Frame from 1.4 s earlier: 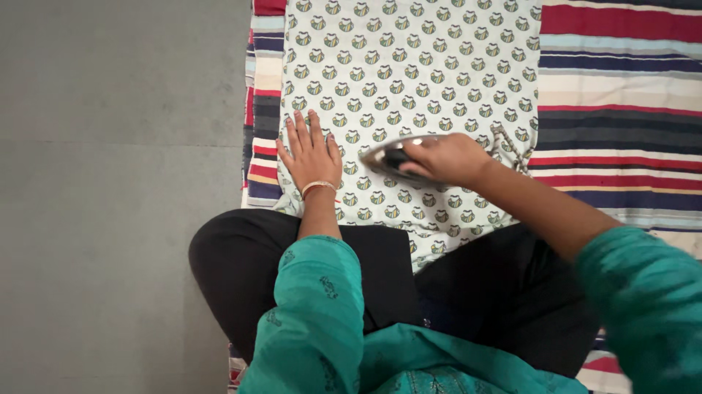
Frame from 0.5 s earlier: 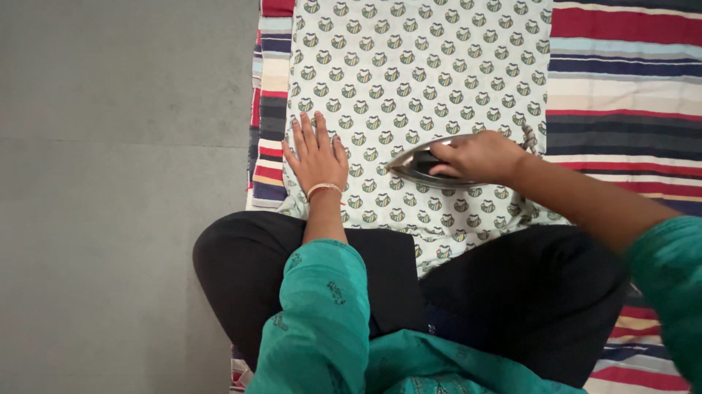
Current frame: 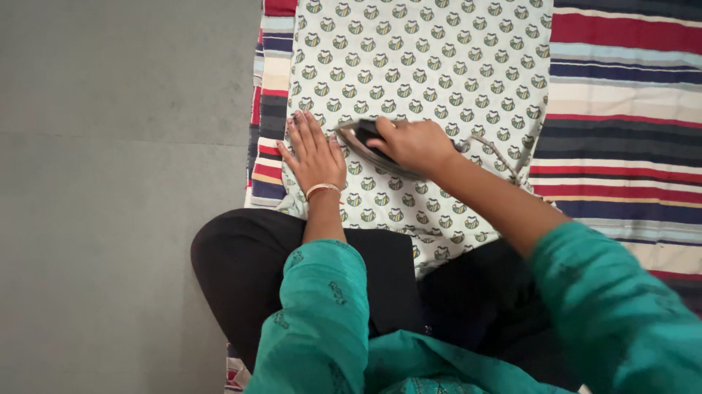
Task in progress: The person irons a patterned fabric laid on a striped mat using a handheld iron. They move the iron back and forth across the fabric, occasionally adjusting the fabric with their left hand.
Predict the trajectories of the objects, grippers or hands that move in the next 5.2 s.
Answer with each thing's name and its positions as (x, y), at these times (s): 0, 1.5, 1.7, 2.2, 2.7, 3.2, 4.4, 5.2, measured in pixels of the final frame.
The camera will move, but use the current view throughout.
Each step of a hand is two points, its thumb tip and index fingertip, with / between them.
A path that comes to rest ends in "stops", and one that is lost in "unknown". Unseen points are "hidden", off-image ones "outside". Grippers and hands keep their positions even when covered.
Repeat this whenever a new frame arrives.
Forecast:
steel iron with black handle: (386, 148) (351, 111) (352, 89) (343, 146) (375, 200) (443, 165) (544, 110) (467, 177)
left hand: (331, 138)/(305, 112) (251, 69)/(278, 70) (249, 70)/(271, 69) (236, 74)/(258, 67) (265, 76)/(286, 86) (394, 122)/(375, 92) (402, 139)/(373, 95) (403, 129)/(365, 89)
right hand: (372, 144)/(389, 129) (333, 98)/(355, 89) (336, 60)/(358, 61) (326, 136)/(344, 131) (355, 206)/(366, 185) (431, 148)/(451, 146) (555, 74)/(574, 83) (458, 165)/(479, 164)

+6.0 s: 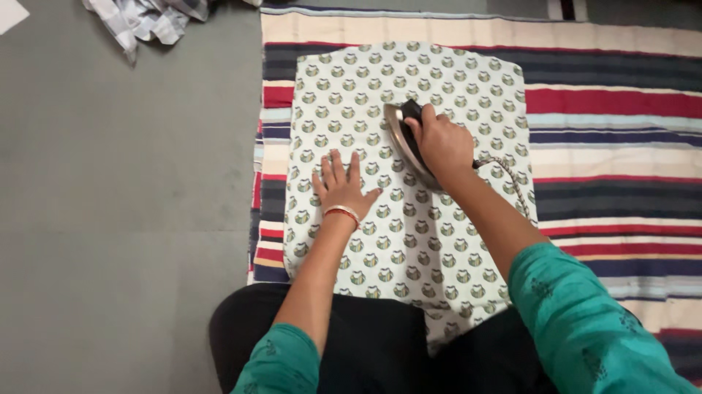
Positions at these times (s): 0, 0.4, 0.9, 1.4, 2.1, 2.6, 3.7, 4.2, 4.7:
steel iron with black handle: (419, 144) (385, 141) (356, 205) (340, 140) (346, 85) (385, 147) (410, 88) (460, 86) (442, 161)
left hand: (380, 192)/(353, 152) (354, 162)/(333, 135) (305, 131)/(295, 118) (296, 126)/(298, 121) (312, 124)/(307, 128) (352, 145)/(324, 132) (360, 179)/(332, 139) stops
right hand: (409, 121)/(429, 121) (371, 115)/(390, 117) (333, 193)/(352, 181) (318, 128)/(340, 119) (331, 54)/(354, 52) (376, 116)/(397, 116) (403, 54)/(426, 52) (462, 48)/(485, 52) (435, 141)/(455, 139)

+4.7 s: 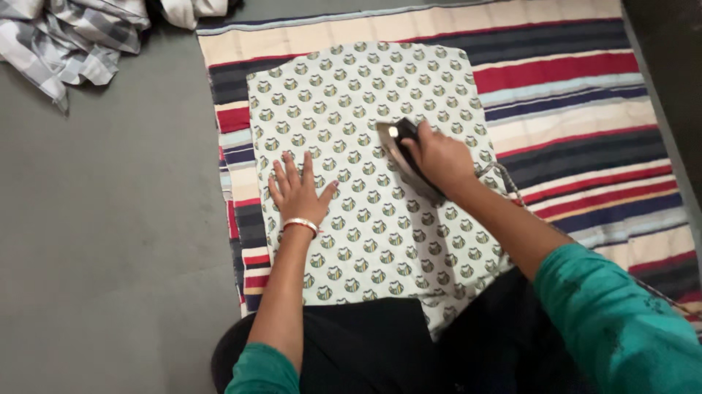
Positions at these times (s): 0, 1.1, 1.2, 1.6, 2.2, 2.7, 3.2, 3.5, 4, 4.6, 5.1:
steel iron with black handle: (416, 159) (452, 83) (461, 79) (483, 117) (458, 202) (418, 197) (404, 118) (378, 127) (391, 210) (417, 210) (415, 119)
left hand: (337, 184)/(306, 153) (349, 191)/(321, 155) (349, 191)/(321, 155) (346, 193)/(318, 156) (344, 210)/(316, 179) (341, 219)/(316, 193) (344, 221)/(317, 194) (343, 220)/(316, 194) (328, 221)/(303, 197) (339, 217)/(304, 196) (338, 217)/(305, 195)
right hand: (405, 141)/(424, 135) (452, 46)/(472, 47) (464, 42)/(484, 46) (488, 82)/(506, 88) (453, 176)/(469, 179) (407, 181)/(423, 176) (395, 86)/(414, 88) (368, 99)/(385, 98) (377, 197)/(392, 188) (407, 213)/(417, 194) (405, 101)/(423, 93)

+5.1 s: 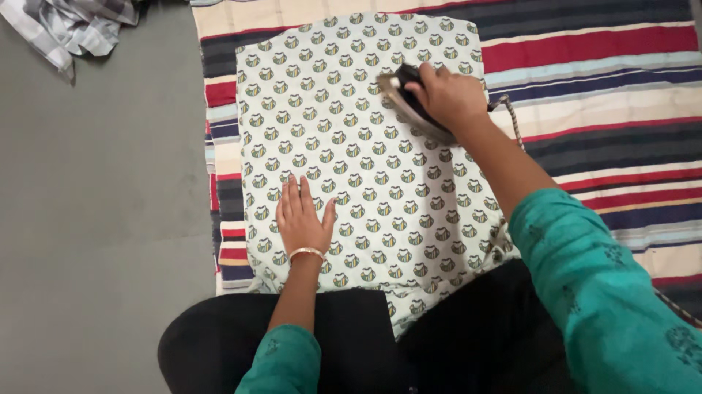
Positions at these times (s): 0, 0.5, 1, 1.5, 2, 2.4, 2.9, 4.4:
steel iron with black handle: (420, 105) (466, 103) (455, 191) (410, 222) (382, 143) (353, 110) (327, 170) (317, 119)
left hand: (332, 201)/(301, 177) (333, 201)/(302, 177) (333, 200)/(303, 177) (332, 201)/(301, 177) (333, 204)/(302, 180) (328, 204)/(303, 180) (309, 200)/(291, 176) (310, 79)/(295, 91)
right hand: (410, 85)/(431, 77) (461, 72)/(481, 74) (448, 171)/(466, 169) (400, 219)/(416, 207) (367, 124)/(387, 120) (337, 79)/(358, 77) (313, 141)/(330, 135) (410, 182)/(428, 149)

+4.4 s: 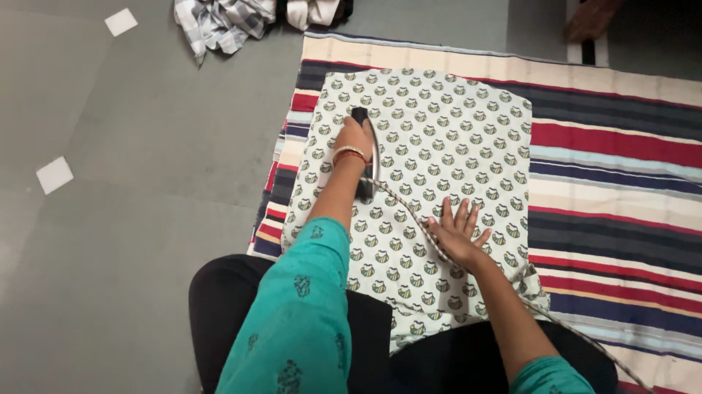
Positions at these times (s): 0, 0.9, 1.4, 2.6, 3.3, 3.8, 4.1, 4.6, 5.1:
steel iron with black handle: (363, 153) (326, 222) (374, 202) (319, 168) (375, 219) (404, 173) (400, 159) (393, 214) (405, 210)
left hand: (366, 121)/(352, 128) (327, 192)/(312, 197) (385, 176)/(368, 177) (324, 136)/(310, 144) (388, 197)/(373, 194) (417, 149)/(402, 148) (412, 132)/(395, 133) (407, 188)/(389, 187) (421, 188)/(403, 184)
right hand: (429, 221)/(452, 199) (421, 221)/(449, 196) (417, 222)/(446, 197) (430, 217)/(457, 196) (426, 218)/(453, 194) (420, 216)/(441, 196) (419, 217)/(438, 199) (451, 213)/(455, 199) (476, 230)/(473, 216)

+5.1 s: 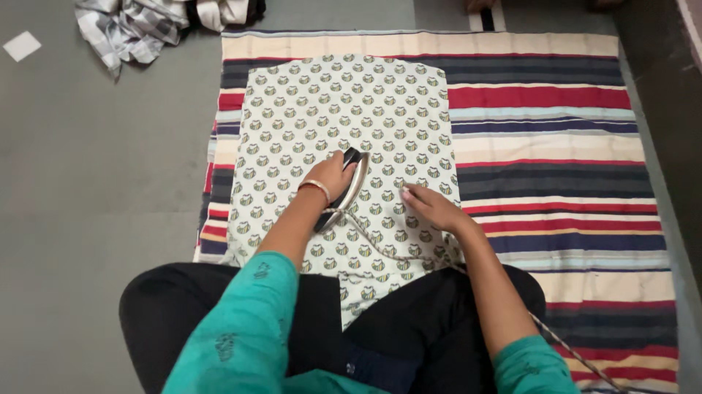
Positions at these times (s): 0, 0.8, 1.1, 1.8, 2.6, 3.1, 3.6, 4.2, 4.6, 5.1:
steel iron with black handle: (343, 188) (370, 142) (387, 172) (379, 183) (377, 105) (426, 135) (435, 190) (428, 201) (393, 164) (363, 184)
left hand: (353, 165)/(339, 164) (381, 116)/(366, 116) (401, 149)/(385, 148) (389, 150)/(374, 157) (388, 74)/(371, 80) (441, 105)/(425, 109) (458, 164)/(438, 162) (451, 178)/(432, 178) (404, 133)/(388, 138) (372, 152)/(357, 158)
right hand: (408, 196)/(408, 185) (408, 169)/(414, 164) (433, 173)/(439, 161) (447, 183)/(457, 172) (429, 169)/(451, 159) (457, 159)/(473, 147) (487, 158)/(504, 150) (474, 167)/(494, 158) (461, 167)/(480, 158) (445, 176)/(465, 158)

